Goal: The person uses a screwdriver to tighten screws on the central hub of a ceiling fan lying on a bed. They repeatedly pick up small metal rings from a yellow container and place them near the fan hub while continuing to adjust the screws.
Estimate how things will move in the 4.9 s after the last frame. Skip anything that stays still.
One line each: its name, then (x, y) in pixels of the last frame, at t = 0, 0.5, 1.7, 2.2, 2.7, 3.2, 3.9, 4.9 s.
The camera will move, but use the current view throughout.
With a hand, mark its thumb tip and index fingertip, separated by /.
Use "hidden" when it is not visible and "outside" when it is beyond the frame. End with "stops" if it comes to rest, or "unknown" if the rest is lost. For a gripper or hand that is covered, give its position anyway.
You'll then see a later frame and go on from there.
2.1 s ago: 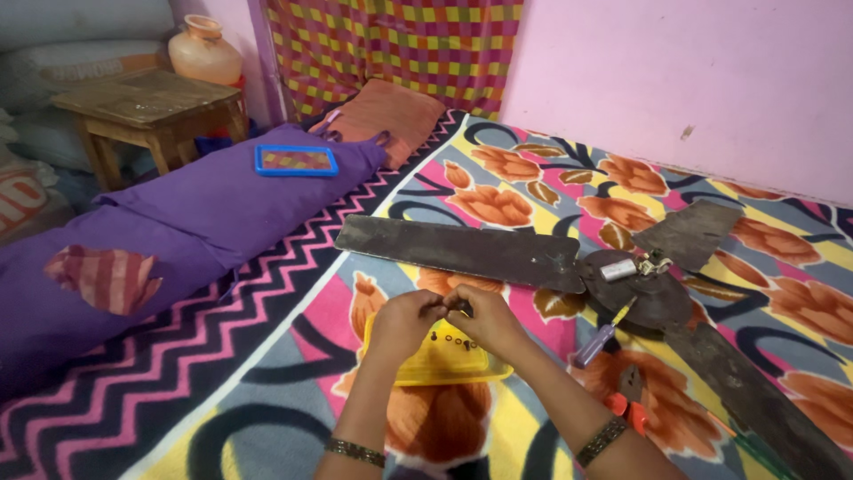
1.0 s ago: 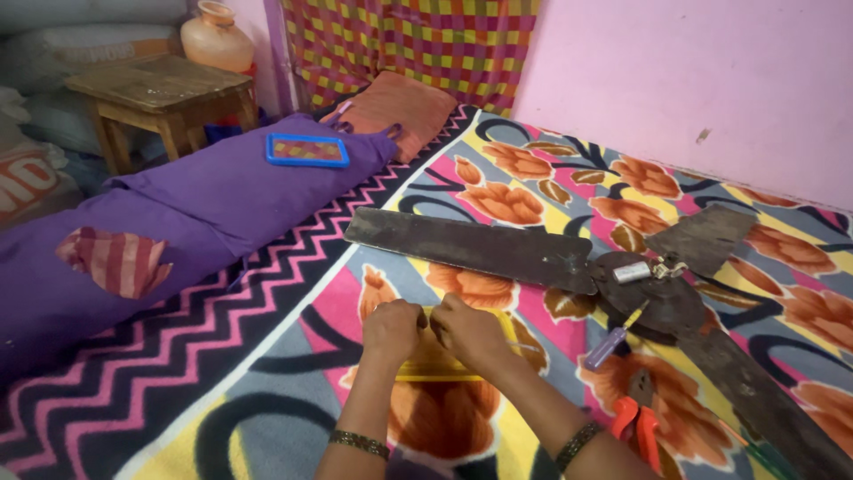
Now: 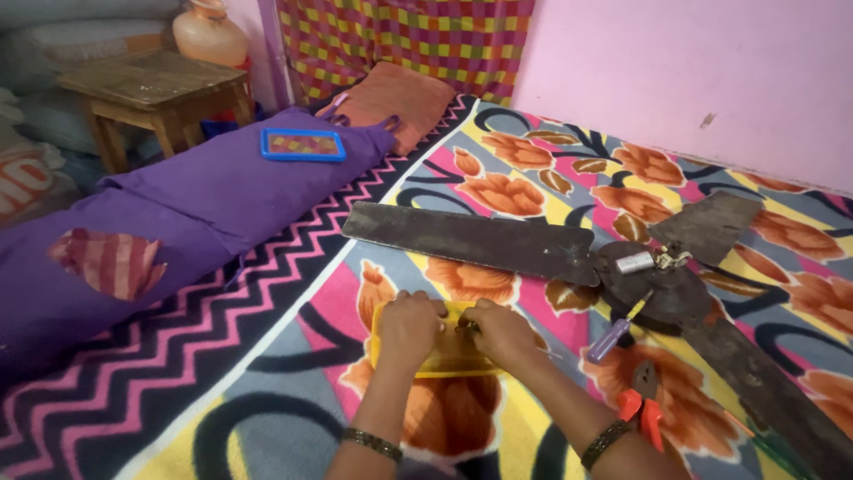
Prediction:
yellow plastic container: (445, 343) (445, 343) (445, 343) (445, 343) (446, 337) (427, 305) stops
small black screwdriver: hidden (486, 315) (489, 314) (548, 354) (542, 350) (537, 345) (466, 287) (508, 270)
left hand: (438, 324)/(440, 316) (440, 319)/(444, 320) (463, 319)/(458, 315) (459, 324)/(459, 322) (437, 314)/(448, 297) (404, 298)/(414, 272) (426, 288)/(430, 288) (426, 285)/(431, 289)
right hand: (477, 335)/(464, 326) (476, 320)/(478, 314) (480, 318)/(479, 321) (496, 335)/(482, 329) (483, 377)/(482, 371) (475, 342)/(462, 335) (460, 288)/(458, 279) (465, 296)/(452, 292)

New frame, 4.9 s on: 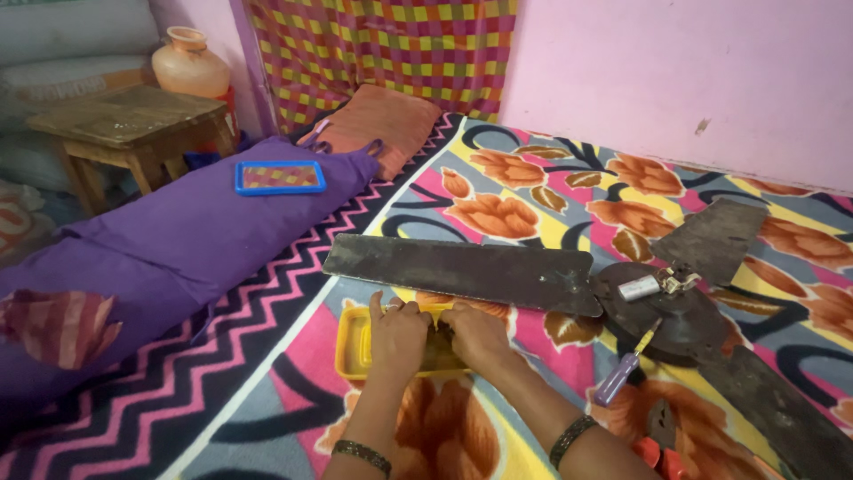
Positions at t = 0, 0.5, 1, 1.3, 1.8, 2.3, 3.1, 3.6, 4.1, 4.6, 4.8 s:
single dark fan blade: (781, 415) (781, 415) (781, 415) outside outside outside outside outside outside outside outside
small black screwdriver: (504, 306) (530, 295) (824, 376) outside outside outside outside outside outside outside (843, 336)
left hand: (417, 324)/(422, 328) (445, 325)/(444, 308) (717, 393)/(694, 379) (733, 403)/(732, 399) (732, 338)/(728, 337) (804, 333)/(825, 329) outside outside outside outside (749, 340)/(738, 326)
right hand: (461, 333)/(447, 329) (513, 301)/(511, 289) (803, 386)/(798, 374) (831, 400)/(827, 385) outside outside outside outside outside outside (820, 343)/(819, 330)

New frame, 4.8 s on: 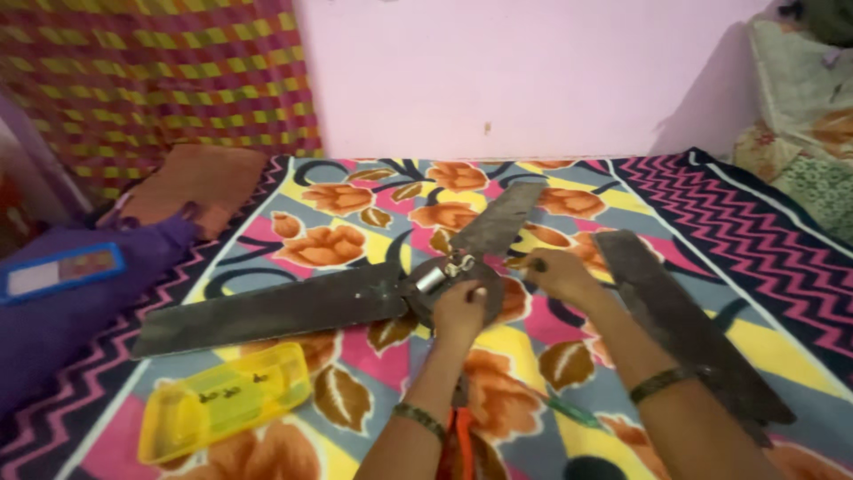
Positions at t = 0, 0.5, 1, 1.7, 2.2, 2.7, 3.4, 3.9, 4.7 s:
purple-handled screwdriver: (432, 344) (432, 344) (432, 344) (432, 344) (432, 344) (432, 367) (425, 219) (426, 235) (423, 237)
small black screwdriver: (537, 265) hidden hidden (469, 253) (478, 262) (488, 338) stops
left hand: (482, 289)/(477, 281) (397, 312)/(396, 314) (406, 314)/(414, 323) (402, 314)/(418, 320) (424, 322)/(425, 333) (446, 348)/(444, 354) (422, 254)/(414, 239) (431, 257)/(427, 251) (428, 260)/(426, 253)
right hand: (525, 275)/(526, 265) (439, 261)/(440, 251) (449, 257)/(455, 249) (459, 258)/(464, 254) (470, 274)/(466, 266) (490, 351)/(482, 334) (424, 224)/(427, 203) (422, 240)/(422, 216) (412, 232)/(418, 222)

